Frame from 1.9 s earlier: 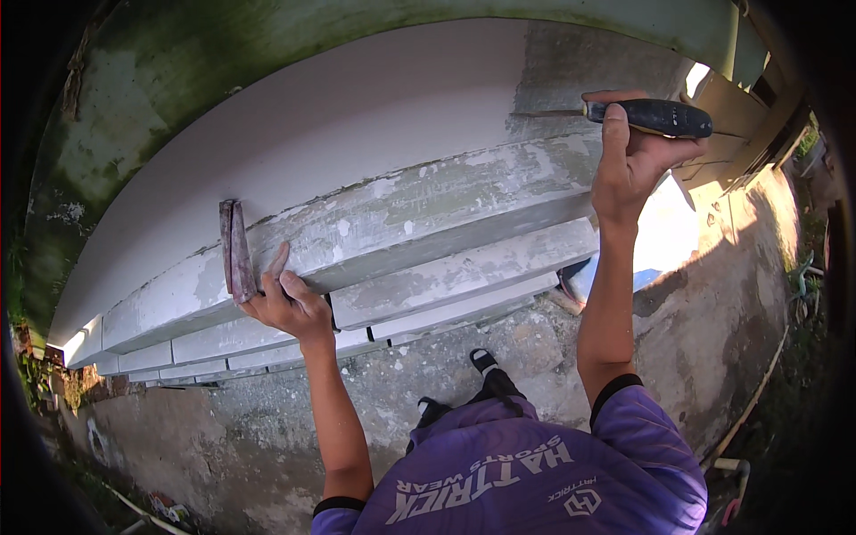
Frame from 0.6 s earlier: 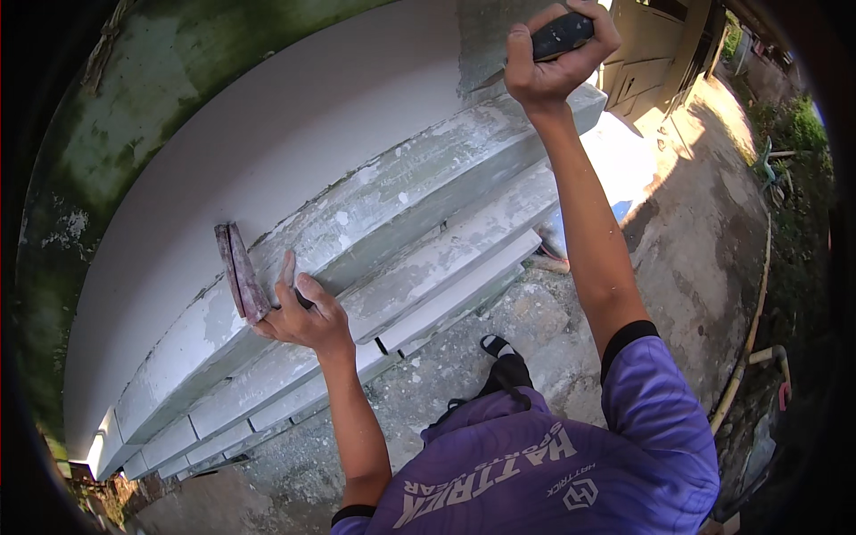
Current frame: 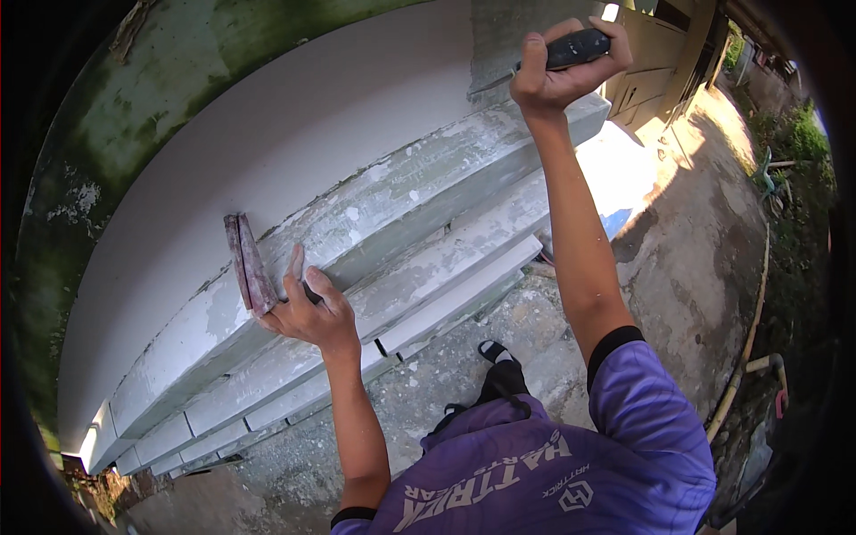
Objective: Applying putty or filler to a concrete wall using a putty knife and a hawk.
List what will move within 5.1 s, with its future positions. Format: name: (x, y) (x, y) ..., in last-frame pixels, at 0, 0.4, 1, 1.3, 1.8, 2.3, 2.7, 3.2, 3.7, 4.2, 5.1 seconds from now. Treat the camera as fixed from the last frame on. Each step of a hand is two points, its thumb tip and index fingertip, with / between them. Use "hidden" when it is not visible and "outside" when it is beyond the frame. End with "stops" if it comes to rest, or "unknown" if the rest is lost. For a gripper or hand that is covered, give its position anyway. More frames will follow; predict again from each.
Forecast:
putty knife with black and yellow handle: (546, 59) (513, 48) (528, 47) (545, 45) (543, 49) (557, 85) (556, 149) (559, 153) (537, 91) (556, 89) (536, 90)
folded dusty reddish sandpaper: (250, 265) (246, 263) (245, 265) (247, 267) (243, 269) (241, 275) stops
left hand: (304, 268)/(295, 248) (302, 268)/(293, 249) (302, 268)/(293, 249) (303, 269)/(294, 252) (295, 272)/(287, 253) (289, 286)/(281, 269) (285, 292)/(276, 276) (283, 292)/(273, 278) (286, 291)/(276, 278) (287, 290)/(279, 275) (292, 290)/(284, 275)
right hand: (533, 27)/(593, 23) (516, 33)/(553, 6) (519, 31)/(558, 2) (522, 29)/(565, 3) (518, 30)/(567, 13) (542, 74)/(586, 71) (577, 181)/(594, 171) (568, 183)/(572, 151) (557, 110)/(563, 88) (567, 105)/(573, 86) (552, 104)/(561, 85)

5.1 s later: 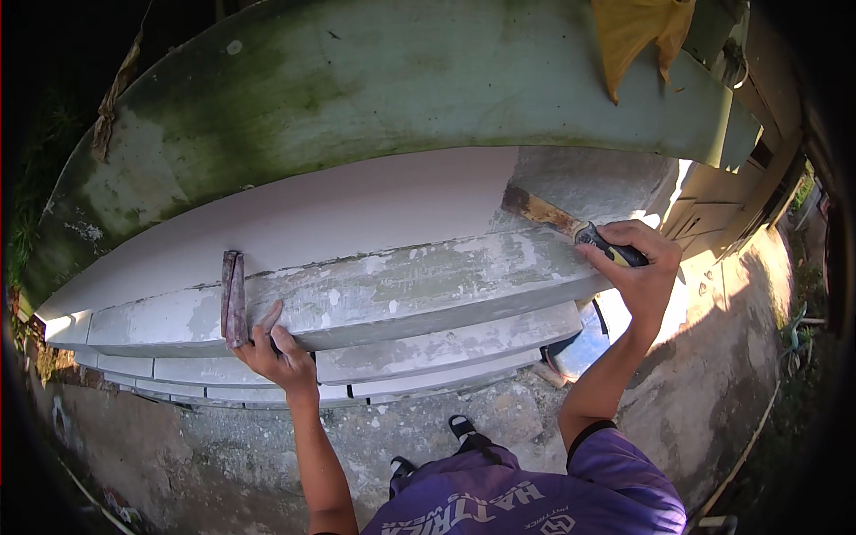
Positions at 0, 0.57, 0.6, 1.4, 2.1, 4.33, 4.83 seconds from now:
putty knife with black and yellow handle: (578, 230) (636, 246) (640, 241) (589, 222) (591, 208) (572, 196) (575, 198)
folded dusty reddish sandpaper: (234, 300) (235, 299) (236, 297) (231, 301) (272, 330) (661, 206) (667, 206)
left hand: (271, 329)/(272, 309) (274, 327)/(276, 307) (274, 326)/(276, 307) (267, 330)/(268, 310) (341, 365)/(314, 340) (640, 238)/(636, 234) (644, 238)/(637, 238)
right hand: (588, 252)/(607, 232) (629, 265)/(649, 248) (643, 265)/(663, 249) (607, 245)/(620, 224) (605, 230)/(624, 210) (753, 380)/(794, 315) (747, 361)/(786, 286)

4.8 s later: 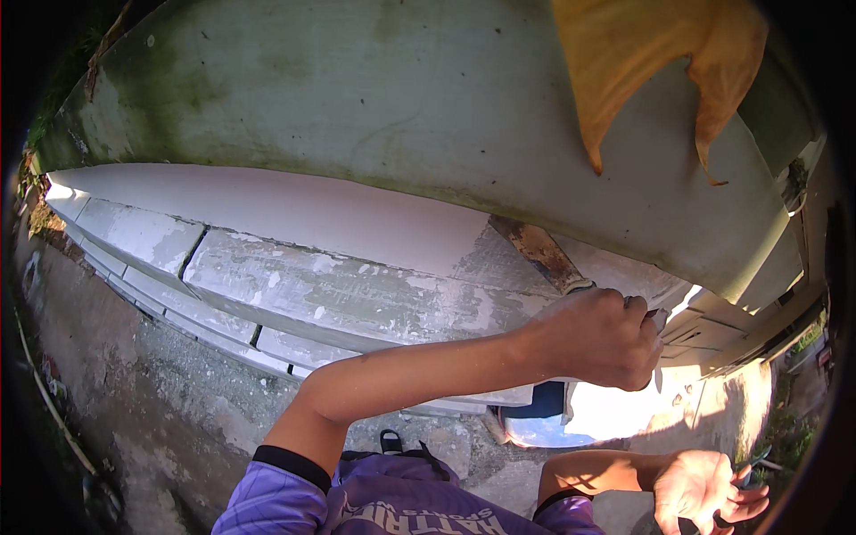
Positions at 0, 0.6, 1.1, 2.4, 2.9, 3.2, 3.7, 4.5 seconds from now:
putty knife with black and yellow handle: (562, 276) (559, 274) (557, 273) (226, 455) (237, 426) (245, 432) (256, 439) (354, 443)
folded dusty reddish sandpaper: (659, 322) (652, 317) (648, 313) (235, 474) (245, 441) (253, 448) (267, 447) hidden
left hand: (620, 347)/(611, 345) (620, 345)/(607, 345) (614, 343)/(605, 338) (229, 451)/(220, 450) (245, 428)/(239, 430) (253, 434)/(246, 436) (269, 437)/(261, 437) (356, 455)/(383, 433)
right hand: (667, 523)/(751, 457) (638, 532)/(741, 464) (651, 503)/(736, 442) (294, 451)/(307, 415) (277, 364)/(304, 299) (513, 350)/(579, 310) (440, 467)/(451, 462) (346, 459)/(366, 445)

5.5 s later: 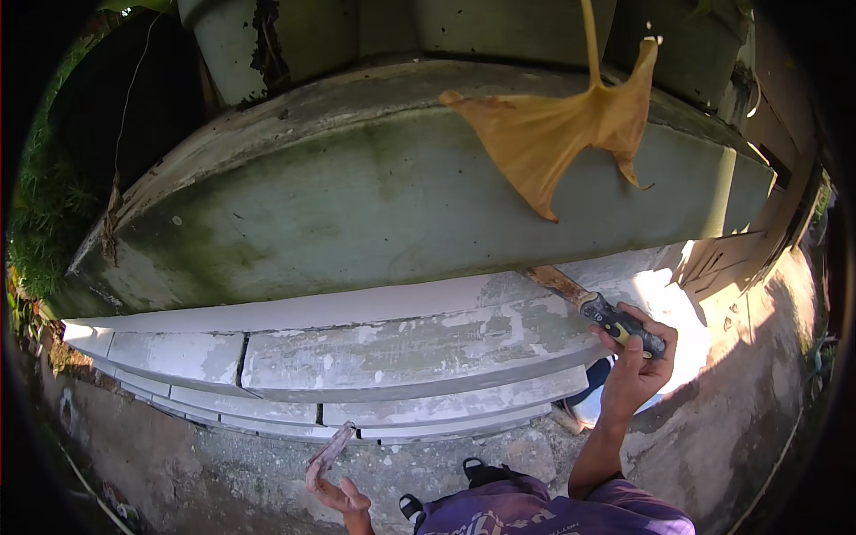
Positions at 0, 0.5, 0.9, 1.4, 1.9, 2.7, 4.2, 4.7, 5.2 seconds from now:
putty knife with black and yellow handle: (590, 305) (579, 299) (570, 308) (568, 336) (542, 338) (602, 315) (558, 459) (555, 495) (634, 467)
folded dusty reddish sandpaper: (333, 447) (310, 450) (310, 451) (312, 444) (309, 444) (309, 447) (334, 369) (357, 362) (534, 347)
left hand: (342, 481)/(312, 464) (321, 475)/(291, 464) (317, 475)/(291, 459) (314, 469)/(292, 450) (313, 470)/(293, 451) (320, 472)/(298, 456) (350, 429)/(352, 405) (421, 416)/(394, 365) (585, 394)/(578, 342)
right hand: (639, 332)/(648, 320) (592, 323)/(618, 305) (589, 332)/(613, 320) (567, 370)/(593, 353) (529, 386)/(554, 351) (614, 339)/(631, 315) (555, 476)/(573, 466) (552, 511)/(568, 507) (627, 486)/(642, 479)

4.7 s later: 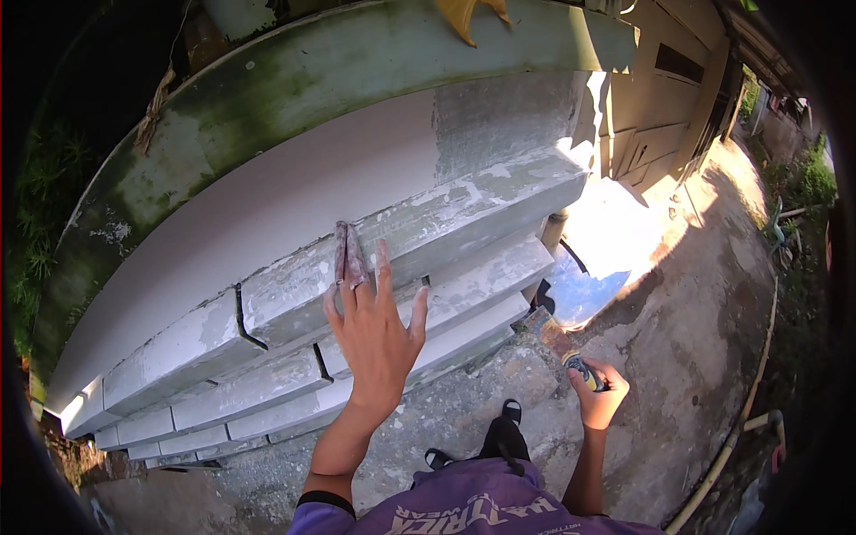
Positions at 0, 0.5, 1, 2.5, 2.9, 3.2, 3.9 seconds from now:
putty knife with black and yellow handle: (568, 356) (627, 313) (683, 305) (486, 185) (479, 171) (484, 177) (521, 151)
folded dusty reddish sandpaper: (350, 258) (494, 208) (591, 266) (350, 454) (362, 438) (362, 414) (375, 373)
left hand: (421, 294)/(384, 247) (553, 242)/(528, 192) (603, 298)/(605, 265) (361, 465)/(342, 448) (372, 451)/(354, 435) (375, 433)/(362, 417) (375, 395)/(371, 384)
right hand: (573, 373)/(585, 363) (629, 332)/(640, 322) (680, 322)/(688, 315) (484, 207)/(497, 177) (486, 204)/(490, 166) (489, 207)/(489, 172) (530, 172)/(525, 136)

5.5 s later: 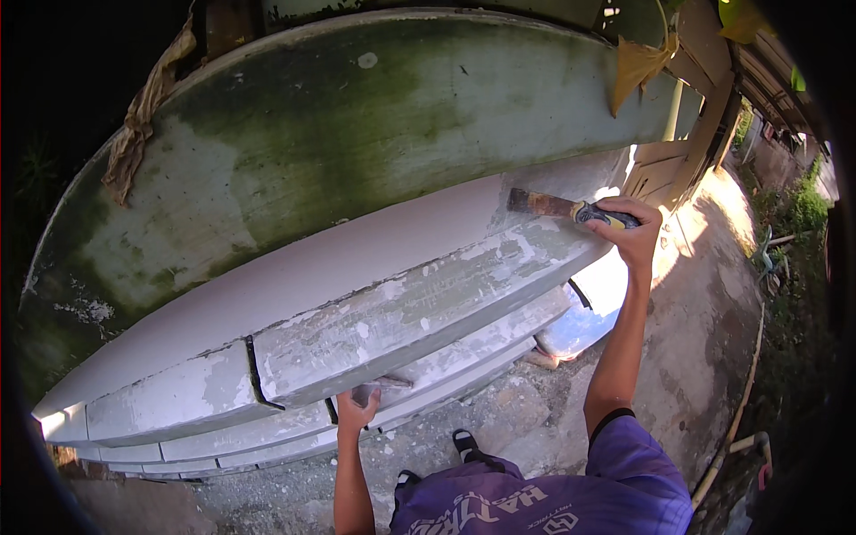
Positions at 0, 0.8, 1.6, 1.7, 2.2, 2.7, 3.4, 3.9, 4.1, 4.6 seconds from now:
putty knife with black and yellow handle: (575, 210) (561, 222) (567, 225) (583, 229) (584, 228) (563, 220) (565, 229) (581, 257) (497, 321) (650, 283)
right hand: (588, 223)/(597, 204) (579, 232)/(592, 217) (582, 237)/(597, 220) (591, 241)/(606, 225) (595, 239)/(610, 228) (580, 230)/(594, 220) (595, 223)/(600, 230) (600, 285)/(614, 267) (536, 348)/(524, 329) (646, 305)/(659, 289)

